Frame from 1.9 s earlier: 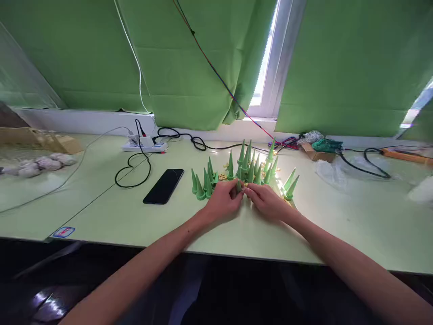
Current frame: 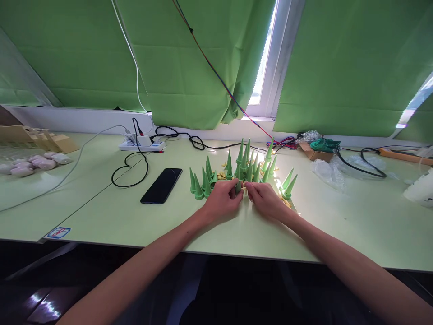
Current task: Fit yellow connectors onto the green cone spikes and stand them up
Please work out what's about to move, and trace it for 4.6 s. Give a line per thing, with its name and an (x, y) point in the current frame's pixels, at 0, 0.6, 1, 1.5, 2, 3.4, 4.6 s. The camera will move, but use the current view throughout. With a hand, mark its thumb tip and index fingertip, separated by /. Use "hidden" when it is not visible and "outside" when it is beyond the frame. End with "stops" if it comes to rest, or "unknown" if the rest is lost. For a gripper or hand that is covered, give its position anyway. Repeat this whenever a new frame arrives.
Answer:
left hand: (241, 192)/(241, 196) (241, 191)/(237, 196) (242, 193)/(238, 198) (241, 190)/(242, 194) (242, 193)/(245, 195) (246, 186)/(237, 195) (242, 176)/(238, 193)

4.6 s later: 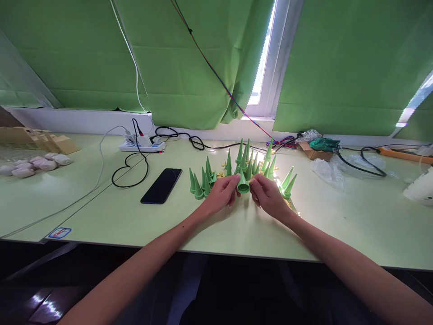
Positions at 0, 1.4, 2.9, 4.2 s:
left hand: (241, 176)/(237, 193) (240, 175)/(238, 195) (247, 186)/(242, 184) (247, 185)/(242, 184)

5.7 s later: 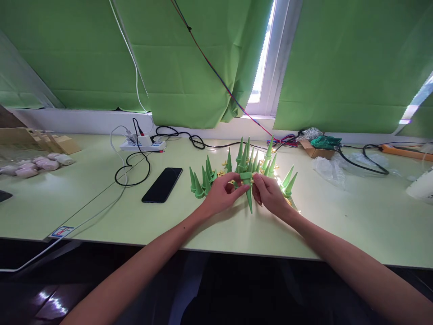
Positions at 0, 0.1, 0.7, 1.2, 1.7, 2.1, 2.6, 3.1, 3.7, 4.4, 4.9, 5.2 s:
green cone spike: (248, 189) (247, 185) (247, 181) (246, 182) (245, 180) (247, 182) (248, 180) (247, 189) (246, 186) (247, 186) (247, 182) (244, 183)
left hand: (250, 188)/(242, 188) (251, 192)/(243, 184) (249, 188)/(244, 178) (240, 174)/(237, 193) (248, 187)/(243, 188) (249, 191)/(248, 185) (246, 185)/(243, 176) (247, 181)/(240, 195) (251, 190)/(244, 187) (246, 188)/(248, 185) (244, 180)/(240, 190) (247, 182)/(239, 192)

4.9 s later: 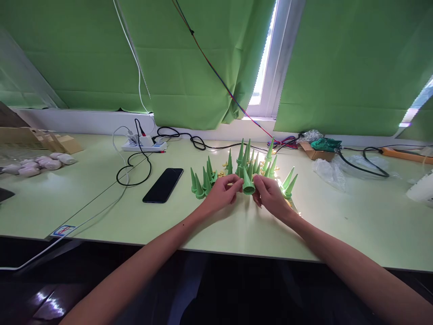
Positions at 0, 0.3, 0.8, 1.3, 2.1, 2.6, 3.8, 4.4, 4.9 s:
green cone spike: (248, 183) (244, 184) (244, 185) (242, 184) (242, 187) (242, 189) (240, 192) stops
left hand: (244, 181)/(240, 191) (248, 183)/(239, 193) (249, 187)/(239, 191) (247, 182)/(245, 185) (246, 182)/(238, 196) (245, 183)/(239, 198) (246, 185)/(240, 190) (241, 181)/(234, 182) (243, 184)/(236, 188)
right hand: (253, 176)/(257, 193) (249, 181)/(256, 196) (248, 180)/(256, 197) (243, 186)/(258, 198) (238, 199)/(255, 206) (238, 200)/(254, 206) (265, 178)/(266, 185) (262, 190)/(261, 191) (255, 185)/(257, 188)

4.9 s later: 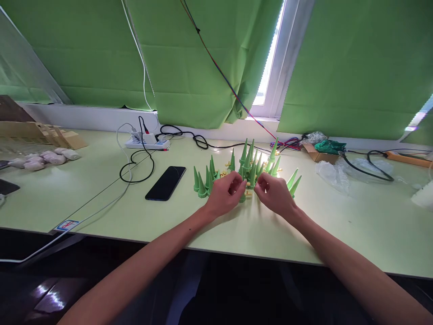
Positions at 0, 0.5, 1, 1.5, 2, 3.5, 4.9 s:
green cone spike: (242, 195) (241, 194) (241, 194) (240, 192) (243, 192) (244, 184) (238, 180)
small yellow connector: (256, 184) (251, 182) (250, 182) (251, 182) (249, 182) (252, 179) (248, 183)
left hand: (246, 184)/(239, 188) (254, 200)/(246, 203) (251, 197)/(245, 202) (249, 192)/(250, 191) (247, 186)/(248, 187) (250, 190)/(243, 196) (248, 182)/(244, 183)
right hand: (258, 186)/(260, 189) (253, 184)/(252, 183) (253, 184)/(253, 184) (255, 182)/(254, 182) (252, 182)/(250, 181) (254, 179)/(255, 181) (251, 182)/(248, 183)

